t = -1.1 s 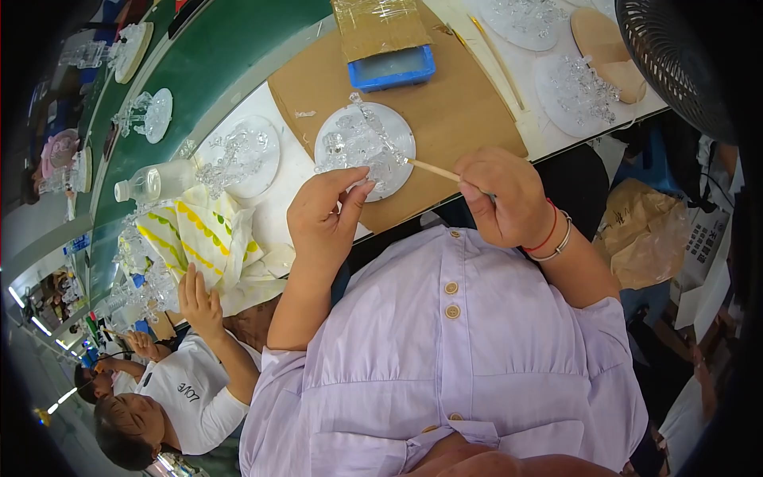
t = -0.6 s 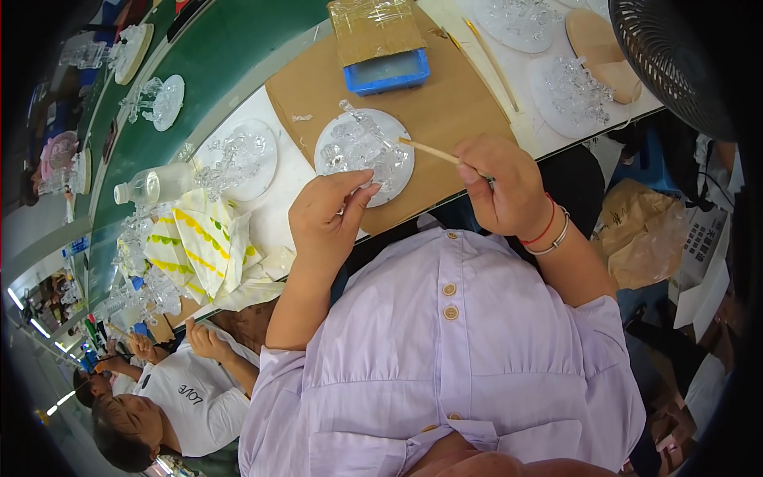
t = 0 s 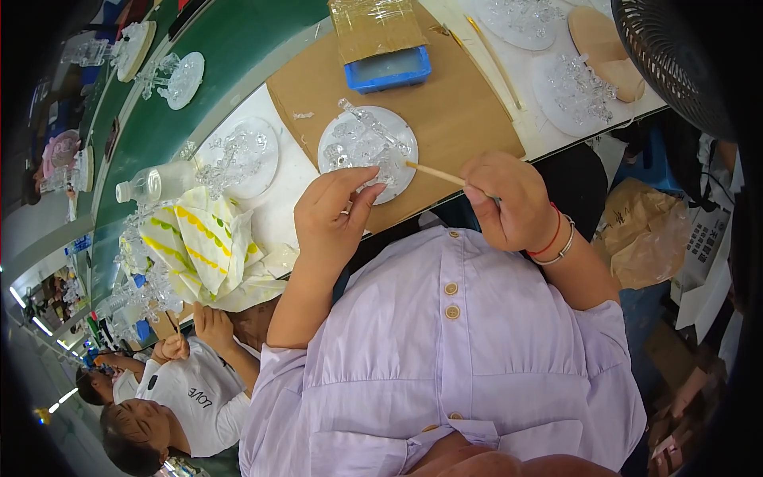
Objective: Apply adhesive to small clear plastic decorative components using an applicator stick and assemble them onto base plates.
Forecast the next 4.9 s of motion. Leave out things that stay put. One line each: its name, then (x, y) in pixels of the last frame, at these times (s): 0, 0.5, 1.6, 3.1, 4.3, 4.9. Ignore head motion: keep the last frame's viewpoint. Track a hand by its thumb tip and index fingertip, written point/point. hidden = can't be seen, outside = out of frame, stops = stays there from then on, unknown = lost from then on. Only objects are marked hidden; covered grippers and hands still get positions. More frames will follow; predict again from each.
wooden applicator stick: (451, 178) (453, 170) (438, 149) (532, 118) (528, 110) (573, 190)
clear plastic ornament on round white base: (367, 150) (368, 151) (369, 156) (250, 70) outside (203, 41)
left hand: (377, 186)/(371, 173) (379, 186)/(373, 174) (378, 189)/(375, 176) (164, 52)/(156, 44) unknown
right hand: (471, 178)/(471, 177) (472, 186)/(472, 184) (454, 160)/(456, 155) (592, 124)/(579, 119) (591, 130)/(575, 131) (629, 228)/(616, 224)

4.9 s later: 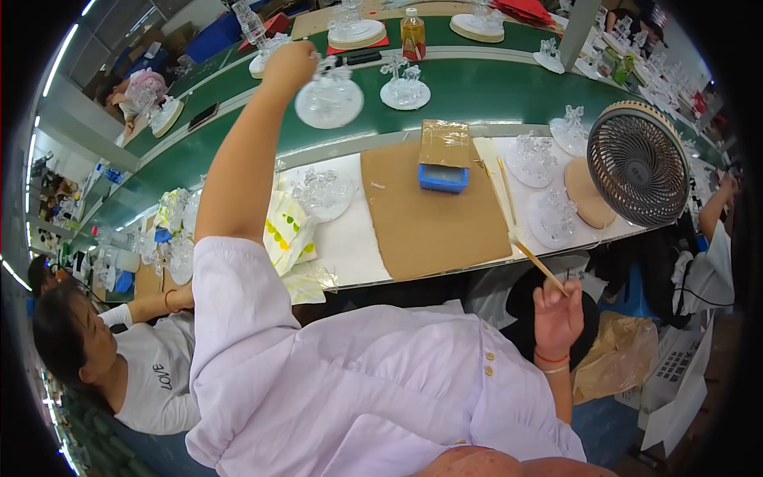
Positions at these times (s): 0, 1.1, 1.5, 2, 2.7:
wooden applicator stick: (540, 266) (555, 223) (541, 244) (536, 252) (532, 244)
clear plastic ornament on round white base: (329, 98) (354, 123) stops
left hand: (319, 57)/(313, 53) (328, 92)/(336, 124) outside outside/(364, 460) (306, 264)/(304, 244)
right hand: (579, 291)/(569, 287) (589, 257)/(580, 251) (585, 278)/(575, 275) (574, 279)/(566, 276) (580, 271)/(569, 268)

